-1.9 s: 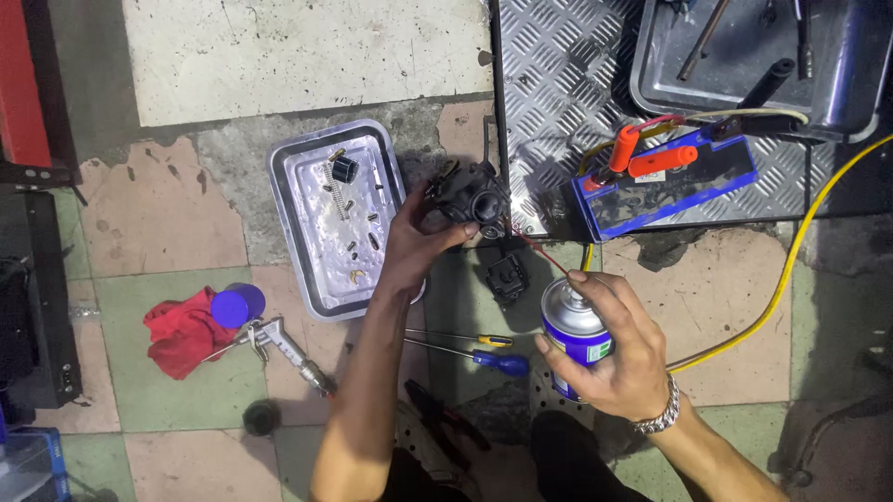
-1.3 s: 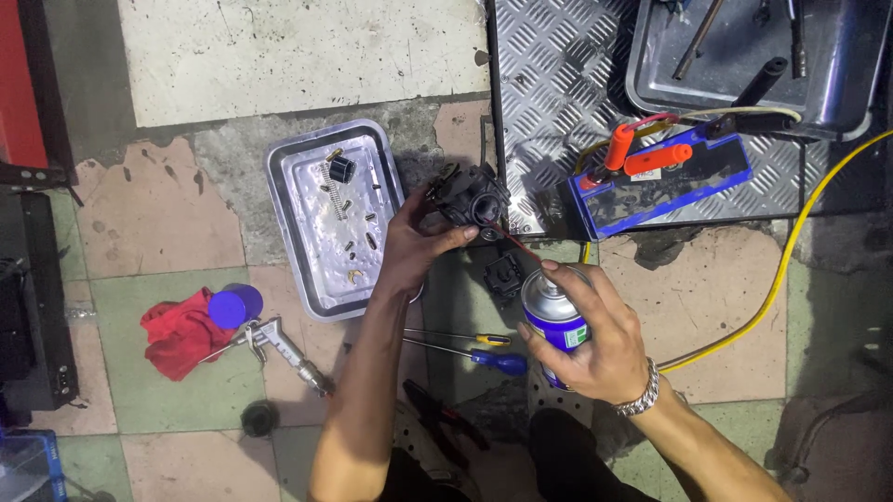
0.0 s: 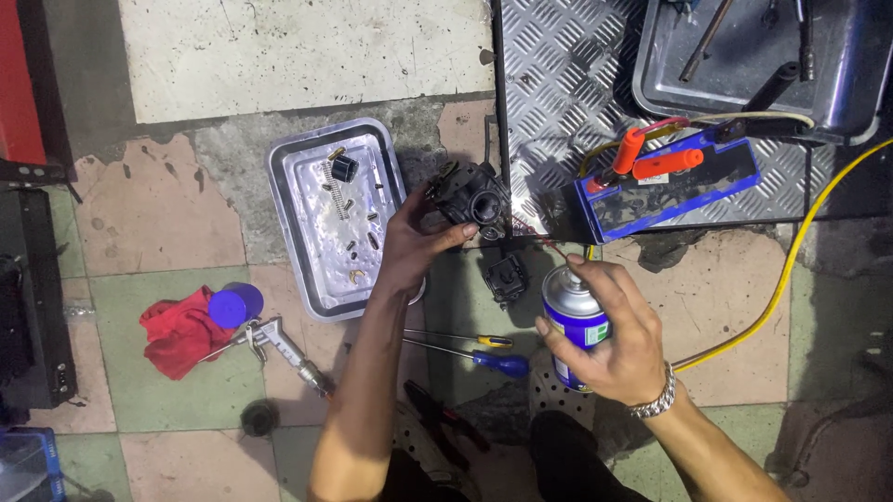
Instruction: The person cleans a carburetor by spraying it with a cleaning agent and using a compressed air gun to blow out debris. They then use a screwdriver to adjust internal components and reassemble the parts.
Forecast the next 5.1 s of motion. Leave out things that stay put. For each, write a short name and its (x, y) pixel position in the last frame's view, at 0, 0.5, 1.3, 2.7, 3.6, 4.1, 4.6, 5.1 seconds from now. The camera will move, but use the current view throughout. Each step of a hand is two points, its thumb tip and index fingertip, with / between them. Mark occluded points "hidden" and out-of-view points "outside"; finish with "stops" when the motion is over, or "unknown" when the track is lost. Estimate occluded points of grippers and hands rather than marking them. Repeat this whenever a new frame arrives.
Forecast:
dark metal carburetor body: (469, 197) (472, 196) (471, 197) (473, 197) (452, 212) (456, 183) (452, 186) (441, 193)
blue aerosol cleaner can with red straw: (576, 323) (573, 320) (568, 317) (548, 317) (583, 327) (569, 317) (576, 314) (546, 302)
left hand: (473, 227)/(437, 179) (475, 226)/(442, 176) (477, 225)/(439, 178) (475, 227)/(441, 183) (478, 235)/(448, 185) (432, 181)/(463, 162) (444, 213)/(460, 160) (439, 219)/(445, 166)
right hand: (543, 322)/(573, 258) (542, 314)/(570, 255) (534, 313)/(558, 252) (516, 319)/(536, 258) (554, 320)/(592, 255) (539, 304)/(572, 244) (546, 304)/(582, 242) (512, 299)/(542, 239)

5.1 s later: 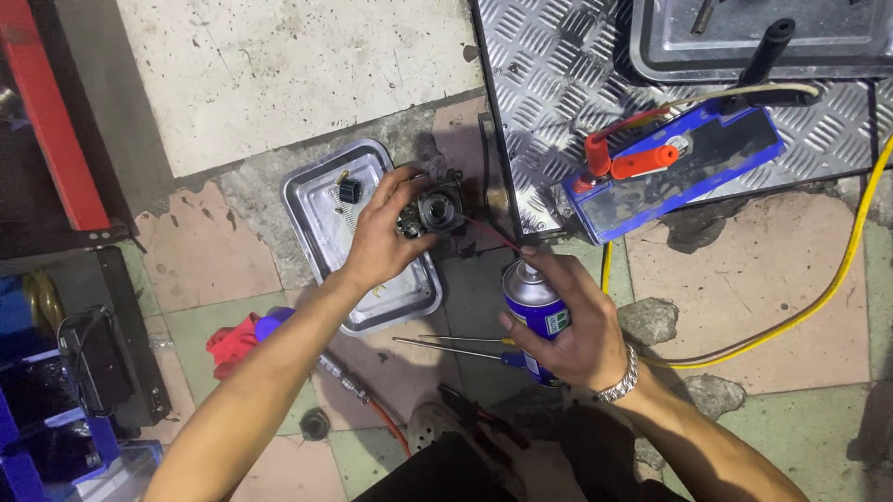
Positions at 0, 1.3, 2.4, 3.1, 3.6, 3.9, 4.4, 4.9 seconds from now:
dark metal carburetor body: (433, 211) (436, 221) (434, 217) (438, 214) (444, 224) (443, 229) (435, 216) (435, 210)
left hand: (436, 235)/(432, 185) (439, 247)/(434, 197) (438, 241)/(430, 194) (447, 239)/(434, 190) (429, 200)/(416, 209) (426, 190)/(422, 223) (441, 192)/(418, 194) (436, 189)/(418, 190)
right hand: (504, 317)/(526, 254) (493, 320)/(509, 253) (496, 322)/(507, 256) (485, 324)/(492, 258) (515, 311)/(542, 241) (507, 302)/(528, 231) (500, 302)/(517, 237) (502, 321)/(523, 253)

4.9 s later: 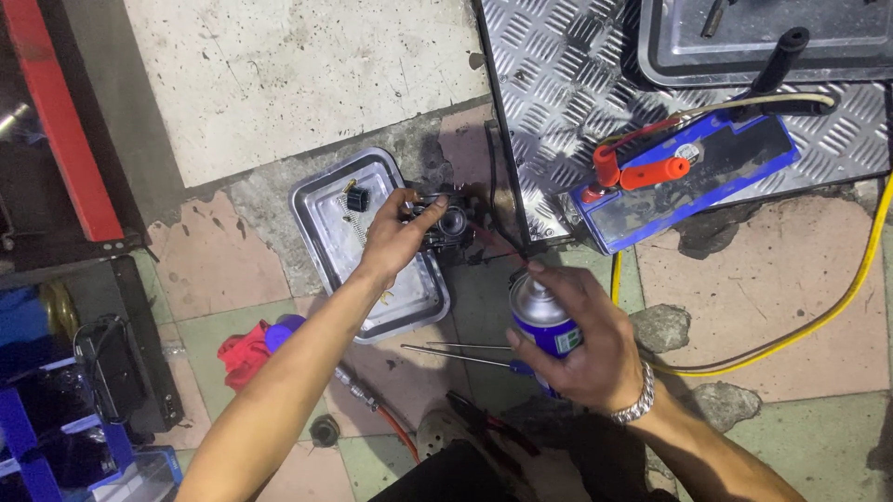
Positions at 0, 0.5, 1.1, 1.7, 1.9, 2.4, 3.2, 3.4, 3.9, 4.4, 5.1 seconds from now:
dark metal carburetor body: (442, 220) (447, 225) (454, 228) (453, 228) (455, 228) (449, 223) (453, 198) (449, 205) (448, 228) (450, 234) (444, 237)
blue aerosol cleaner can with red straw: (547, 332) (534, 316) (527, 310) (526, 311) (530, 312) (568, 328) (570, 332) (570, 330) (546, 328) (540, 328) (533, 325)
left hand: (443, 200)/(426, 200) (447, 202)/(433, 202) (449, 205)/(440, 204) (449, 208)/(436, 205) (453, 213)/(438, 203) (458, 255)/(438, 205) (461, 238)/(479, 229) (440, 225)/(458, 212) (449, 257)/(433, 214) (447, 265)/(436, 222) (443, 269)/(436, 218)
right hand: (512, 335)/(533, 267) (500, 316)/(512, 255) (497, 314)/(505, 255) (497, 316)/(500, 259) (501, 318)/(504, 258) (534, 334)/(560, 272) (534, 324)/(559, 260) (536, 323)/(561, 260) (515, 331)/(532, 264) (509, 325)/(523, 257) (504, 310)/(521, 244)

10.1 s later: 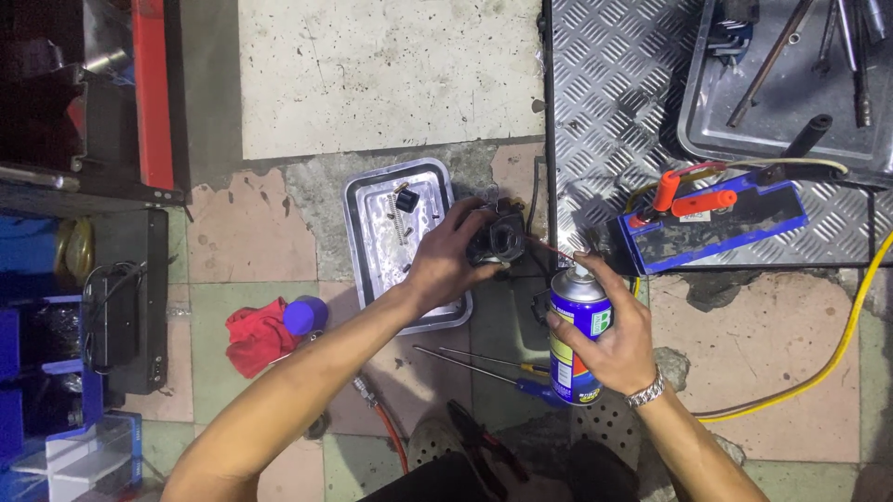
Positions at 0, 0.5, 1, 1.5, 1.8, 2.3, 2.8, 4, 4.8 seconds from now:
left hand: (498, 270)/(493, 220) (505, 264)/(488, 211) (497, 219)/(476, 211) (496, 218)/(472, 208) (499, 219)/(474, 213) (504, 224)/(478, 212) (507, 222)/(478, 213) (501, 227)/(475, 214) (495, 213)/(501, 232)
right hand: (552, 318)/(586, 257) (558, 318)/(597, 255) (561, 337)/(599, 280) (549, 342)/(576, 284) (542, 343)/(567, 287) (537, 334)/(562, 279) (536, 333)/(557, 277) (546, 337)/(572, 282) (560, 339)/(592, 283)

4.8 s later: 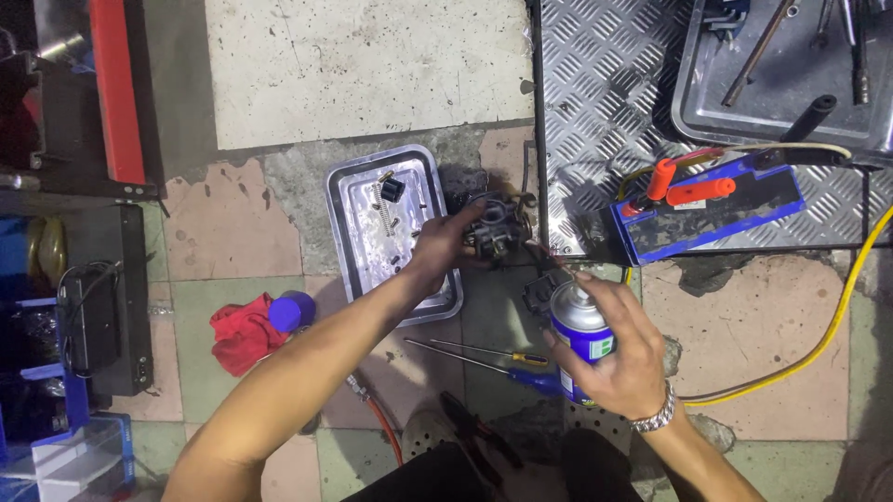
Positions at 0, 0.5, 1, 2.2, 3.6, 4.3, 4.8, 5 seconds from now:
dark metal carburetor body: (494, 229) (494, 221) (495, 212) (475, 218) (496, 214) (498, 216) (506, 212) (508, 201)
blue aerosol cleaner can with red straw: (583, 340) (581, 347) (579, 350) (604, 356) (594, 364) (605, 354) (648, 360) (699, 371)
left hand: (482, 204)/(490, 223) (476, 197)/(493, 211) (474, 190)/(487, 200) (480, 224)/(457, 196) (484, 247)/(489, 201) (487, 245)/(492, 210) (513, 233)/(532, 218) (499, 230)/(538, 222)
right hand: (552, 336)/(583, 279) (545, 347)/(577, 295) (546, 354)/(574, 301) (569, 355)/(608, 305) (554, 372)/(589, 318) (570, 355)/(606, 296) (604, 375)/(689, 316) (658, 371)/(736, 333)

